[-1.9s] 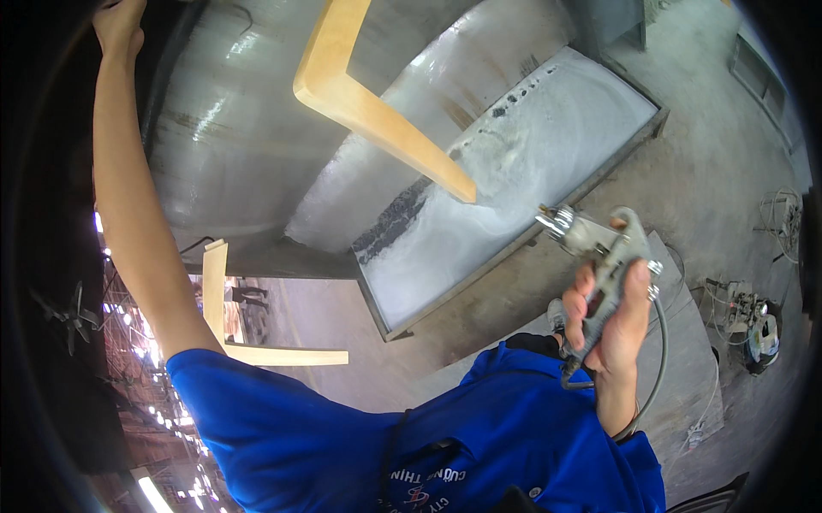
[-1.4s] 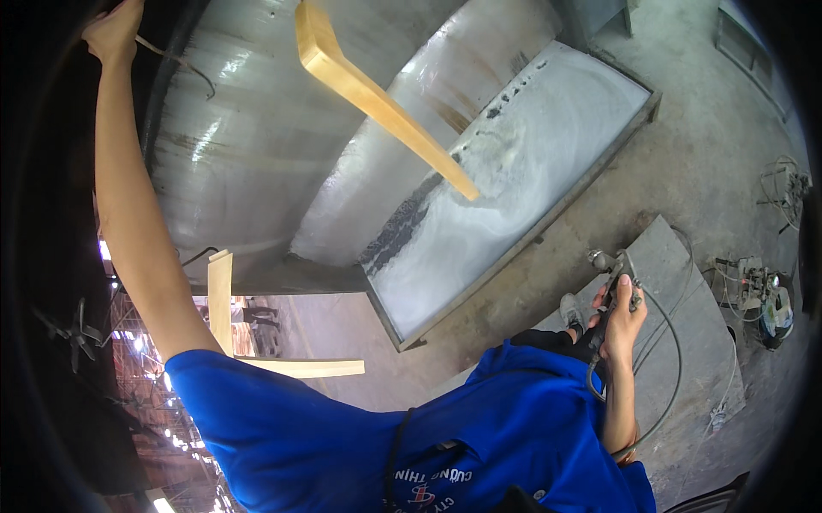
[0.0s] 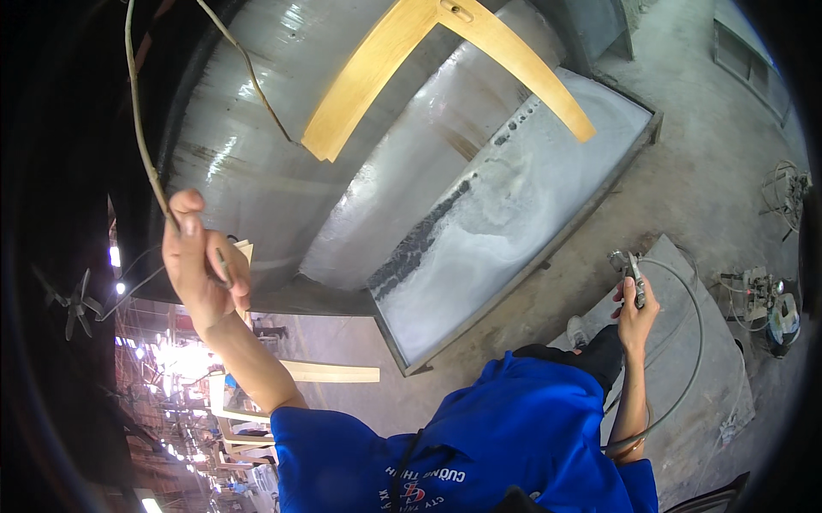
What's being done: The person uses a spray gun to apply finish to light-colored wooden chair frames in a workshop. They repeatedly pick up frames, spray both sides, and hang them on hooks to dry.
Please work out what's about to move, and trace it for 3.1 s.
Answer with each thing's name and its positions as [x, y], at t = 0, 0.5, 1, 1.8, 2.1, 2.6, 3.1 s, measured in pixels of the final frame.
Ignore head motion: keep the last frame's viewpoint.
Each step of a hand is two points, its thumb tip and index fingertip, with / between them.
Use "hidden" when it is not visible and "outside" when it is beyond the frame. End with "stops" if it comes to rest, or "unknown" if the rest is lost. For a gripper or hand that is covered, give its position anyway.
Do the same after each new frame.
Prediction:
metal spray gun with hose: [632, 274] [644, 277] [649, 356] [661, 283] [699, 287] [750, 284] [775, 261]
L-shaped wooden chair frame: [430, 10] [413, 15] [427, 16] [448, 19] [436, 49] [433, 45] [409, 69]
metal wire double hook: [132, 64] hidden hidden hidden hidden outside outside
right hand: [629, 279]/[629, 268] [665, 314]/[648, 259] [681, 393]/[658, 328] [664, 279]/[654, 286] [697, 283]/[688, 290] [746, 282]/[742, 279] [774, 264]/[773, 254]

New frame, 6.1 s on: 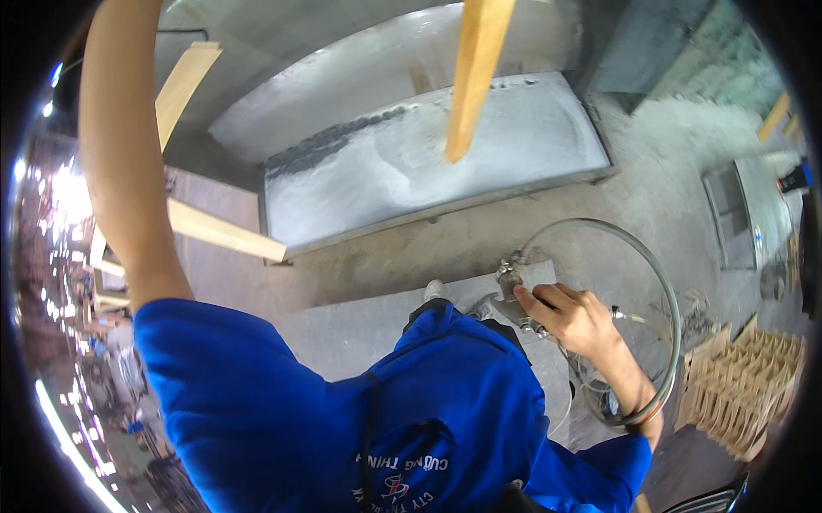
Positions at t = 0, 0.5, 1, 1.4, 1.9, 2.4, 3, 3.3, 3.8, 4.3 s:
metal spray gun with hose: [520, 303] [565, 274] [608, 207] [369, 315] [537, 145] outside [168, 1] outside [512, 380] [491, 359]
L-shaped wooden chair frame: [173, 212] [173, 212] [153, 141] [166, 123] [182, 120] [226, 162] [214, 207] [218, 213] [226, 203] [205, 138]
right hand: [536, 318]/[525, 289] [567, 287]/[562, 281] [632, 322]/[584, 202] [377, 385]/[379, 276] [540, 241]/[536, 193] outside unknown

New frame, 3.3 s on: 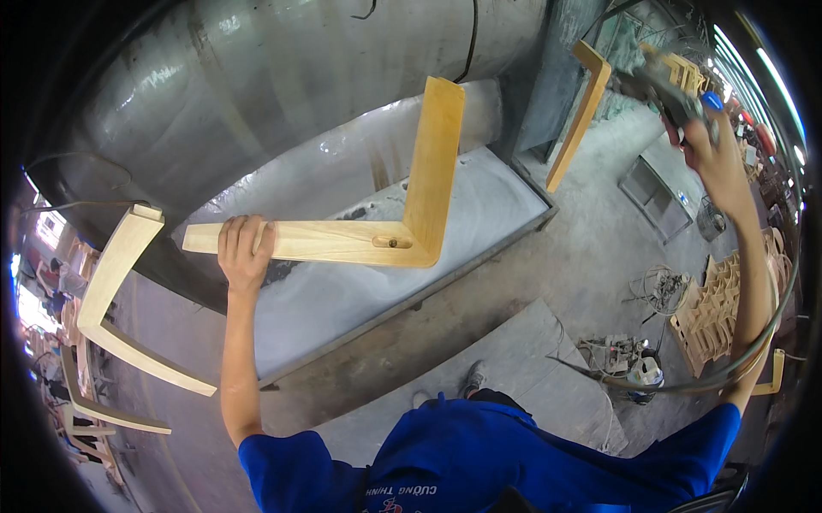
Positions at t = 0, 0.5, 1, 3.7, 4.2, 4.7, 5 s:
metal spray gun with hose: [668, 96] [627, 329] [613, 321] [680, 275] [579, 306] [612, 281] [590, 288]
L-shaped wooden chair frame: [420, 246] [424, 236] [333, 176] hidden hidden [606, 95] [678, 137]
metal wire double hook: [474, 26] [474, 26] hidden hidden hidden outside outside
left hand: [267, 227]/[268, 221] [272, 209]/[280, 201] [347, 235]/[336, 230] unknown
right hand: [685, 126]/[688, 118] [627, 345]/[631, 338] [628, 330]/[605, 338] [673, 307]/[694, 263] [590, 337]/[600, 287] [639, 307]/[602, 297] [616, 318]/[571, 296]

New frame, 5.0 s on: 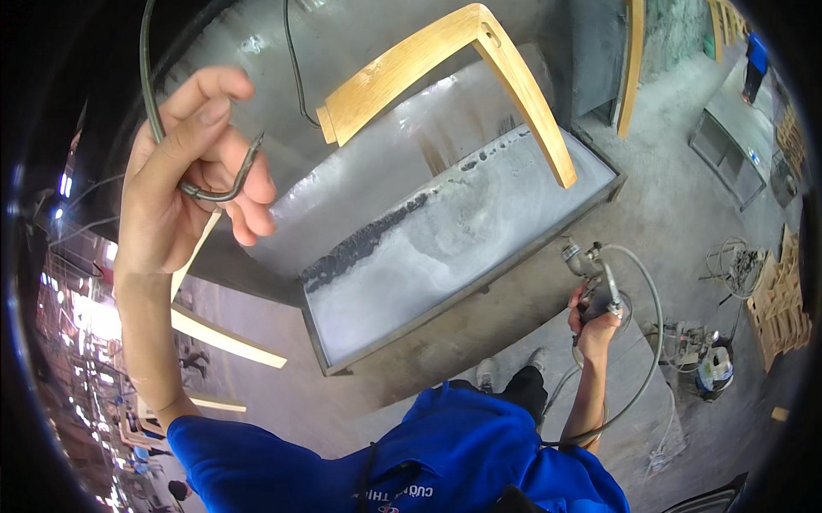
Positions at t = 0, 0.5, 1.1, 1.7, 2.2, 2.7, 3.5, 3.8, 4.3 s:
metal spray gun with hose: [596, 280] [599, 307] [589, 390] [600, 377] [586, 375] [555, 319] hidden hidden hidden
L-shaped wooden chair frame: [477, 23] [498, 37] [528, 47] [540, 45] [534, 51] [460, 48] [481, 6] stops
metal wire double hook: [148, 83] [129, 6] hidden hidden hidden [164, 147] hidden hidden hidden
right hand: [622, 323]/[580, 287] [615, 358]/[584, 310] [628, 456]/[583, 376] [610, 391]/[585, 381] [590, 388]/[571, 389] [578, 350]/[542, 339] outside/[265, 439] unknown

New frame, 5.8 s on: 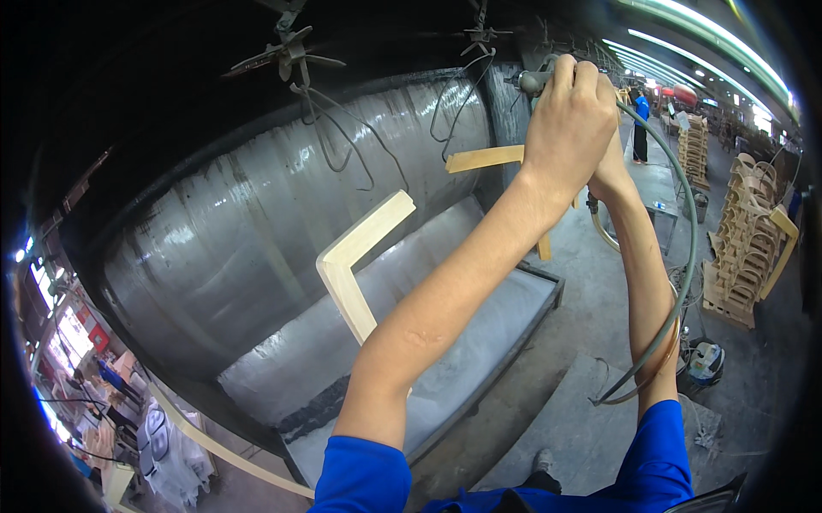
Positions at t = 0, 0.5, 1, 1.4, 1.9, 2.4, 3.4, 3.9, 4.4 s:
metal spray gun with hose: [550, 80] [558, 100] [583, 203] [512, 316] [507, 216] [526, 195] [447, 175] [517, 159] [583, 305]
L-shaped wooden chair frame: [333, 264] [333, 264] [339, 258] [334, 257] [331, 258] [372, 259] [430, 299] [378, 286] [370, 228]
left hand: [585, 106]/[592, 88] [527, 164]/[512, 113] [392, 340]/[386, 340] [392, 342]/[393, 349] [397, 359]/[390, 361] [359, 352]/[341, 350] [305, 307]/[305, 297] [348, 330]/[337, 326] [370, 273]/[345, 258]
right hand: [555, 124]/[562, 107] [555, 93]/[551, 117] [584, 212]/[574, 209] [512, 330]/[516, 298] [501, 222]/[502, 224] [529, 181]/[514, 193] [445, 182]/[449, 167] [516, 166]/[510, 152] [584, 298]/[581, 296]

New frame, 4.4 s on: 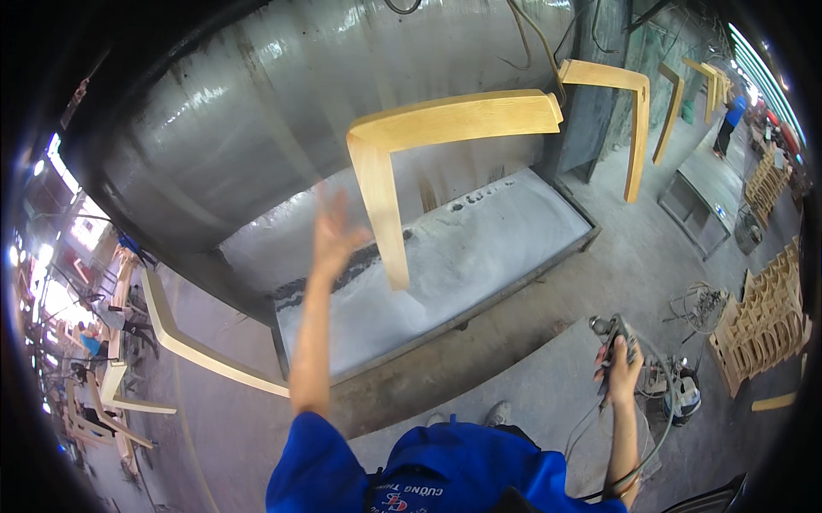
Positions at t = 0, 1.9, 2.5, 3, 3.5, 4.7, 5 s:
metal spray gun with hose: [614, 339] [562, 302] [639, 266] [580, 289] [568, 336] [592, 352] [560, 384]
L-shaped wooden chair frame: [367, 137] hidden hidden [472, 91] [533, 92] [565, 128] [566, 125]
metal wire double hook: [529, 26] hidden hidden outside [370, 7] outside outside
right hand: [620, 335]/[618, 323] [572, 295]/[557, 307] [651, 270]/[627, 258] [583, 282]/[574, 285] [570, 336]/[561, 333] [603, 354]/[581, 353] [567, 382]/[555, 386]

